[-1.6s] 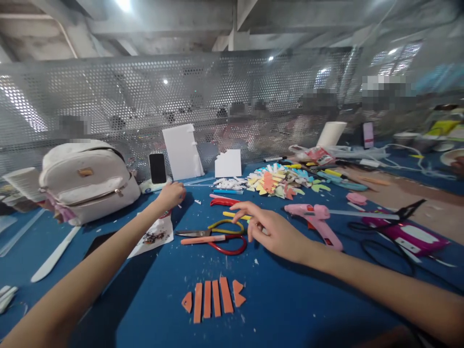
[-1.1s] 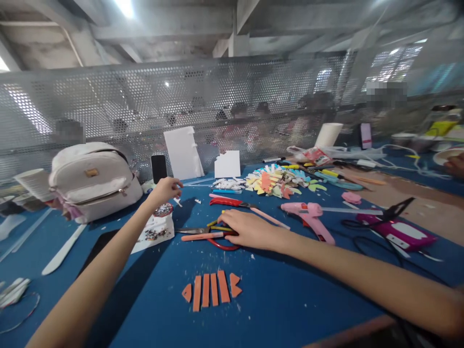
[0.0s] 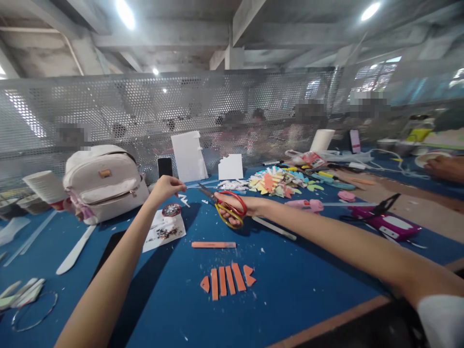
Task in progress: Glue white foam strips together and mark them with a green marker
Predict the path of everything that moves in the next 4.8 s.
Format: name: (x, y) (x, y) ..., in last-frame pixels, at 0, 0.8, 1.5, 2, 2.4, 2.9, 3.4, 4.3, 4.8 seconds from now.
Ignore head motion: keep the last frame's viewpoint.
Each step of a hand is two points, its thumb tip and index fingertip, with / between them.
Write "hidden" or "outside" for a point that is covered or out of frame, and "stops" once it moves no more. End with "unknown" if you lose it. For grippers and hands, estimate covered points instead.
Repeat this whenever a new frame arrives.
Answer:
scissors with red and yellow handles: (223, 205) (225, 212) (227, 217) stops
thin clear thread: (190, 187) (190, 188) (189, 178) (213, 180) (208, 179) (209, 183) (212, 184) (209, 179) (211, 178)
left hand: (186, 186)/(185, 184) (188, 186)/(187, 184) (186, 177)/(186, 176) (213, 182)/(212, 181) (209, 175)/(208, 173) (205, 179)/(204, 179) (211, 185)/(212, 185) (205, 176)/(205, 175) (208, 175)/(208, 173)

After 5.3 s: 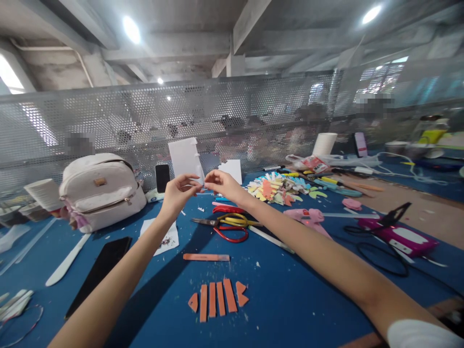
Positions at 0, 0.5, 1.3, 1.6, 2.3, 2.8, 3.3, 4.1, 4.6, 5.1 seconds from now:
left hand: (198, 180)/(199, 177) (200, 180)/(200, 177) (200, 182)/(201, 178) (201, 182)/(202, 177) (201, 183)/(201, 178) (202, 187)/(202, 185) (204, 192)/(205, 187) (205, 192)/(207, 186) (207, 194)/(210, 189) (208, 198)/(211, 193)

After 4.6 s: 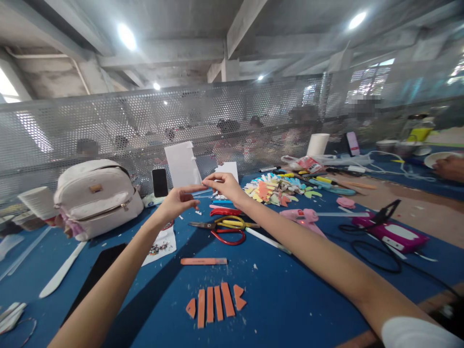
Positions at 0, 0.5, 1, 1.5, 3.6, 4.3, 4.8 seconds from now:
thin clear thread: (203, 185) (206, 185) (204, 184) (202, 187) (191, 191) (194, 196) hidden
left hand: (203, 198)/(206, 192) (204, 201)/(207, 196) (203, 200)/(206, 194) (201, 198)/(202, 194) (172, 186)/(170, 184) (193, 195)/(192, 192) (167, 230)/(165, 229)
right hand: (203, 182)/(202, 180) (206, 177)/(205, 176) (204, 178)/(202, 176) (204, 181)/(203, 179) (208, 185)/(206, 185) (193, 197)/(192, 194) (185, 218)/(187, 220)

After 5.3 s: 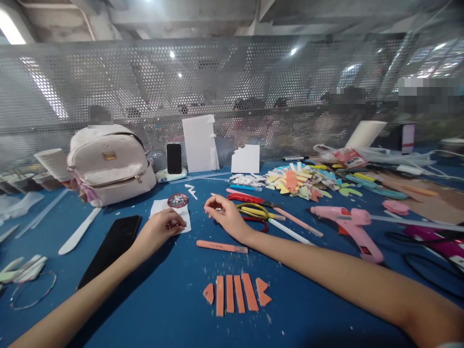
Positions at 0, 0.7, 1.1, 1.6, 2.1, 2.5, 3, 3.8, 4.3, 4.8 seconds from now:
left hand: (185, 225)/(183, 221) (186, 222)/(183, 224) (194, 235)/(191, 236) (192, 233)/(189, 226) stops
right hand: (205, 208)/(207, 210) (205, 208)/(207, 211) (204, 212)/(205, 215) (203, 230)/(204, 230) (203, 230)/(203, 231) (203, 231)/(203, 232) (203, 231)/(204, 233) (203, 231)/(205, 232) (203, 232)/(204, 233) (200, 235)/(200, 235)

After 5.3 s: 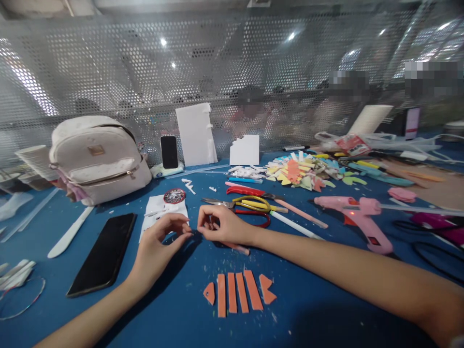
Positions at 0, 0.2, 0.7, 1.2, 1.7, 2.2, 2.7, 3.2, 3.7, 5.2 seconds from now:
left hand: (189, 232)/(187, 223) (189, 232)/(187, 224) (189, 232)/(187, 224) (188, 233)/(187, 225) (190, 232)/(187, 225) (193, 233)/(190, 227) (194, 233)/(189, 231) (185, 225)/(184, 222) (192, 205)/(201, 196) (181, 218)/(179, 215)
right hand: (199, 231)/(202, 229) (200, 231)/(203, 229) (201, 232)/(204, 230) (201, 233)/(204, 230) (201, 234)/(205, 231) (198, 234)/(200, 232) (198, 234)/(195, 233) (198, 218)/(198, 220) (207, 200)/(201, 205) (205, 205)/(205, 210)

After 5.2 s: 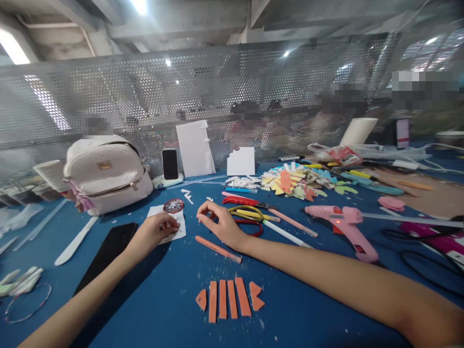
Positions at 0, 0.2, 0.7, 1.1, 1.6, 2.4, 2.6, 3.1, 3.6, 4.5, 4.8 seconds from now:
left hand: (178, 226)/(177, 224) (179, 227)/(177, 224) (177, 223)/(174, 222) (183, 223)/(181, 219) (181, 228)/(180, 220) (186, 240)/(182, 233) (186, 243)/(183, 234) (185, 241)/(183, 233) (187, 240)/(184, 237) (186, 239)/(186, 243) (186, 239)/(187, 243)
right hand: (199, 214)/(199, 218) (198, 215)/(199, 219) (199, 215)/(199, 219) (200, 220)/(202, 224) (197, 231)/(201, 234) (198, 238)/(204, 238) (198, 239)/(204, 239) stops

